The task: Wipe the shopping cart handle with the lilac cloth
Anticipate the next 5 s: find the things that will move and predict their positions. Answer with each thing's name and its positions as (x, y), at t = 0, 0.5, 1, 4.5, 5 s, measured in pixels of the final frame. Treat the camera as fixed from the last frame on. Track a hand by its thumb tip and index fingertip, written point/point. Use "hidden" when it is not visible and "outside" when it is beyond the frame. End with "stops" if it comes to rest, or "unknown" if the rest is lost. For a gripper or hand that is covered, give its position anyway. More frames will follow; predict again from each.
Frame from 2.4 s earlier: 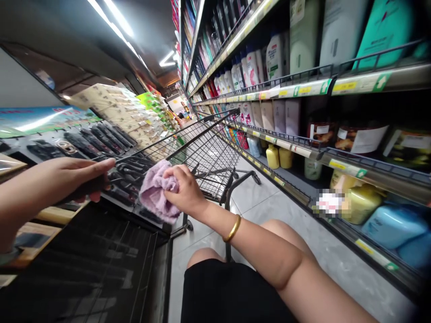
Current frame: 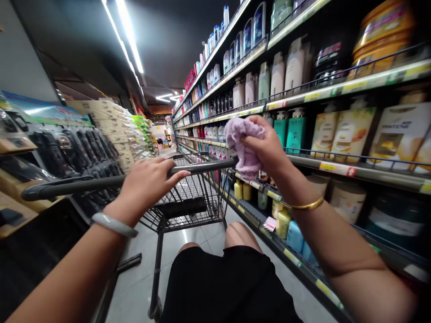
lilac cloth: (244, 144) (220, 164) (214, 165) (147, 182) (128, 193)
black wire shopping cart: (185, 193) (182, 201) (174, 208) hidden hidden
left hand: (189, 173)/(174, 172) (187, 177)/(164, 179) (197, 175)/(174, 177) unknown
right hand: (239, 141)/(240, 131) (206, 156)/(211, 156) (207, 156)/(208, 155) (151, 199)/(150, 159) unknown

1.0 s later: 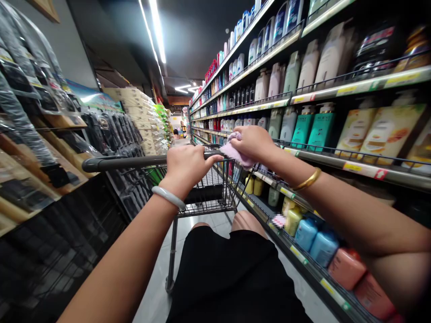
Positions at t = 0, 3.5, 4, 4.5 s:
lilac cloth: (236, 151) (180, 158) (167, 165) (151, 173)
right hand: (230, 142)/(230, 142) (183, 172)/(182, 139) unknown

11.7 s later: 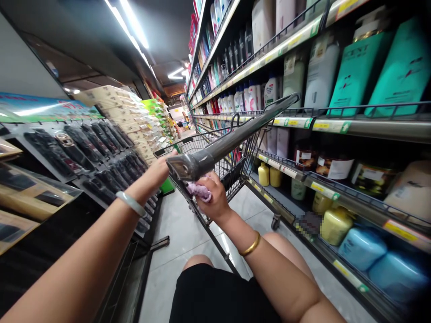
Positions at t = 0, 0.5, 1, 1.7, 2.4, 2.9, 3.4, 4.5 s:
lilac cloth: (199, 190) (192, 207) (274, 200) hidden (303, 178) (269, 208) (251, 195) (222, 188)
black wire shopping cart: hidden hidden (176, 186) (143, 211) (153, 207) (146, 216) (143, 220) (158, 198)
right hand: (196, 195)/(192, 189) (193, 220)/(190, 215) (217, 218)/(221, 221) unknown

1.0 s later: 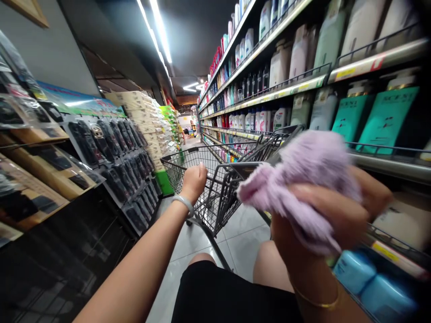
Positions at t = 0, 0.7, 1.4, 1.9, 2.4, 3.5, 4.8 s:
lilac cloth: (303, 179) (319, 170) (312, 178) (293, 192) (272, 191) (240, 189) (260, 175)
black wire shopping cart: (215, 179) (190, 195) (191, 194) (188, 200) (180, 205) (187, 191) (195, 190)
left hand: (203, 162)/(204, 179) (215, 175)/(214, 188) (191, 179)/(184, 188) (193, 183)/(183, 191) (193, 183)/(183, 192) (212, 176)/(203, 184) (220, 174)/(211, 182)
right hand: (267, 192)/(276, 188) (308, 172)/(317, 173) (293, 188)/(299, 188) (265, 192)/(267, 189) (253, 194)/(249, 190) (236, 189)/(231, 184) (258, 179)/(260, 171)

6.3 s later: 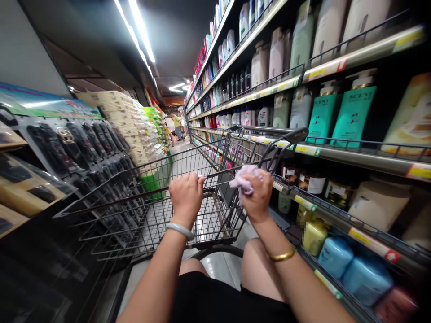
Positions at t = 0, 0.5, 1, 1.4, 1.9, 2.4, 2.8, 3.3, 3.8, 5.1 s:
lilac cloth: (246, 179) (225, 184) (205, 182) (186, 193) (186, 209) (177, 210) (190, 199) (191, 188) (186, 195) (180, 224)
black wire shopping cart: (175, 197) (170, 200) (171, 201) (170, 203) (168, 202) (168, 202) (179, 198) (186, 196) (191, 198) (190, 202)
left hand: (204, 178)/(197, 186) (204, 180)/(198, 187) (184, 184)/(185, 188) (175, 190)/(174, 196) (180, 212)/(174, 188) (189, 217)/(179, 197) (188, 204)/(187, 195) (191, 194)/(191, 182) (189, 199)/(185, 189) (180, 229)/(179, 219)
right hand: (242, 185)/(240, 179) (224, 188)/(219, 183) (204, 189)/(199, 184) (184, 199)/(180, 194) (183, 213)/(180, 207) (171, 206)/(181, 201) (199, 174)/(210, 179) (203, 176)/(210, 180) stops

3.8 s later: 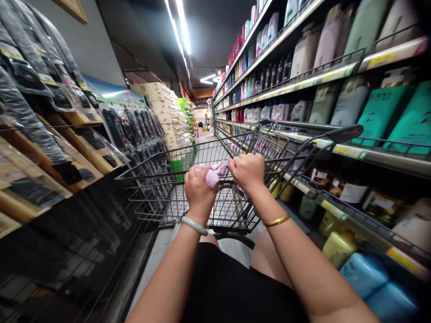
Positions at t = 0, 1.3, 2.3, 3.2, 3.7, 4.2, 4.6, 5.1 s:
lilac cloth: (213, 175) (204, 199) (195, 195) (194, 187) (181, 191) (173, 192) (163, 201) (148, 205)
left hand: (215, 179)/(213, 170) (204, 203)/(204, 195) (194, 198)/(194, 191) (193, 190)/(193, 182) (184, 196)/(180, 186) (175, 195)/(171, 187) (165, 200)/(161, 195) (153, 205)/(147, 201)
right hand: (230, 160)/(236, 167) (232, 160)/(238, 168) (213, 168)/(222, 172) (204, 168)/(210, 174) (201, 173)/(210, 178) (205, 172)/(213, 178) stops

